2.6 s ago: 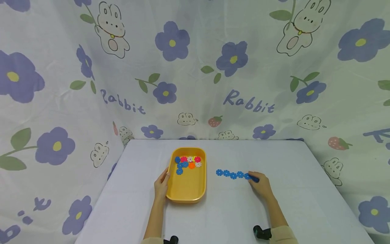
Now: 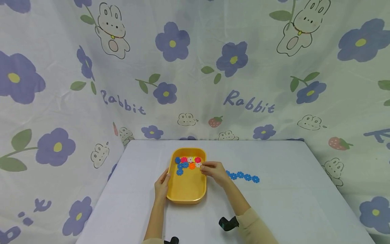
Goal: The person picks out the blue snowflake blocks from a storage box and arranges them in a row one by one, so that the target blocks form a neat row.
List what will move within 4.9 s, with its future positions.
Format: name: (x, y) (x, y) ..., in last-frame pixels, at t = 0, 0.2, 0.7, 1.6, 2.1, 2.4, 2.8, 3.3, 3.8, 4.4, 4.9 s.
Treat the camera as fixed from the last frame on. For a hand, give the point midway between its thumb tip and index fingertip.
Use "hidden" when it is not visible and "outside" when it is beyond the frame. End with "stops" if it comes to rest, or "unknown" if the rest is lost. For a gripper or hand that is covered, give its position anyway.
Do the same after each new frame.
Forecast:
blue snowflake block: (180, 172) (180, 172) (180, 172) (176, 171) (171, 174) (172, 176) (172, 177) (174, 177) (176, 173) (180, 172) (177, 186)
right hand: (198, 167) (193, 166) (184, 169) (173, 172) (168, 174) (168, 177) (167, 179) (170, 176) (173, 173) (177, 173) (175, 181)

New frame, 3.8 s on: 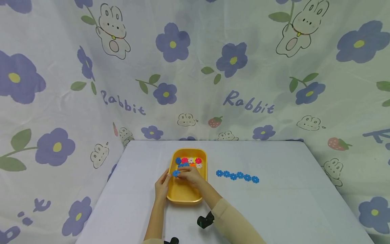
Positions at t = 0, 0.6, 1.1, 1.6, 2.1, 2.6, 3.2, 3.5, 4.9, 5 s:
blue snowflake block: (176, 174) (179, 173) (176, 187) (171, 194) (172, 194) (173, 190) (178, 180) (181, 176) (202, 173) (205, 173)
right hand: (173, 174) (177, 173) (175, 181) (167, 191) (168, 199) (168, 191) (174, 180) (177, 177) (200, 174) (204, 174)

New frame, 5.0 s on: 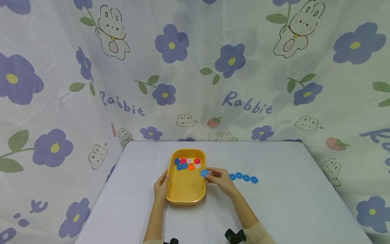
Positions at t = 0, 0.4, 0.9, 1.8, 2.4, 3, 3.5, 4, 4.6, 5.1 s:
blue snowflake block: (204, 174) (220, 173) (241, 173) (266, 181) (264, 182) stops
right hand: (203, 175) (219, 174) (239, 175) (268, 184) (267, 184) (265, 183) (264, 182) (264, 180) (234, 167) (210, 161)

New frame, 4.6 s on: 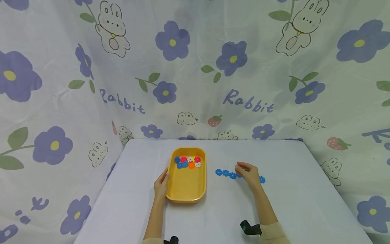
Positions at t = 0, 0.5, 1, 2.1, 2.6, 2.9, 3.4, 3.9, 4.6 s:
blue snowflake block: (180, 165) (180, 165) (180, 165) (180, 165) (176, 171) (174, 174) (177, 170) (183, 164) (189, 163)
blue snowflake block: (185, 164) (185, 164) (185, 164) (185, 164) (176, 166) stops
right hand: (234, 166) (210, 160) (194, 158) (179, 165) (173, 167) (170, 174) (174, 169) (181, 163) (188, 163)

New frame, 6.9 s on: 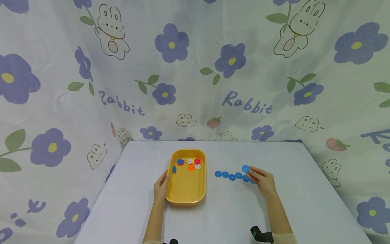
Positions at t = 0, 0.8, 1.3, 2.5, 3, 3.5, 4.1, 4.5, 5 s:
blue snowflake block: (246, 169) (273, 176) (272, 181) (270, 181) stops
right hand: (247, 171) (276, 178) (276, 184) (274, 184) (273, 180) (268, 180) (267, 181) (269, 181) (271, 182)

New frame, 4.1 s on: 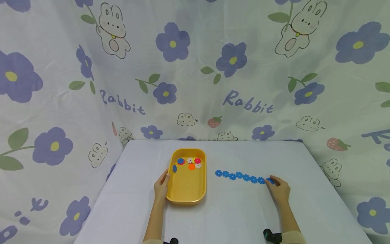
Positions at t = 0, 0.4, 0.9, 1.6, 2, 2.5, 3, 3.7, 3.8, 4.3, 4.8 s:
blue snowflake block: (180, 161) (180, 161) (180, 161) (180, 161) (180, 161) (180, 161) (180, 161) (180, 161) (180, 161) (175, 165) (175, 167)
right hand: (267, 181) (269, 181) (271, 182) (264, 172) (226, 160) (193, 160) (182, 161) (177, 163) (176, 164) (170, 167) (171, 169)

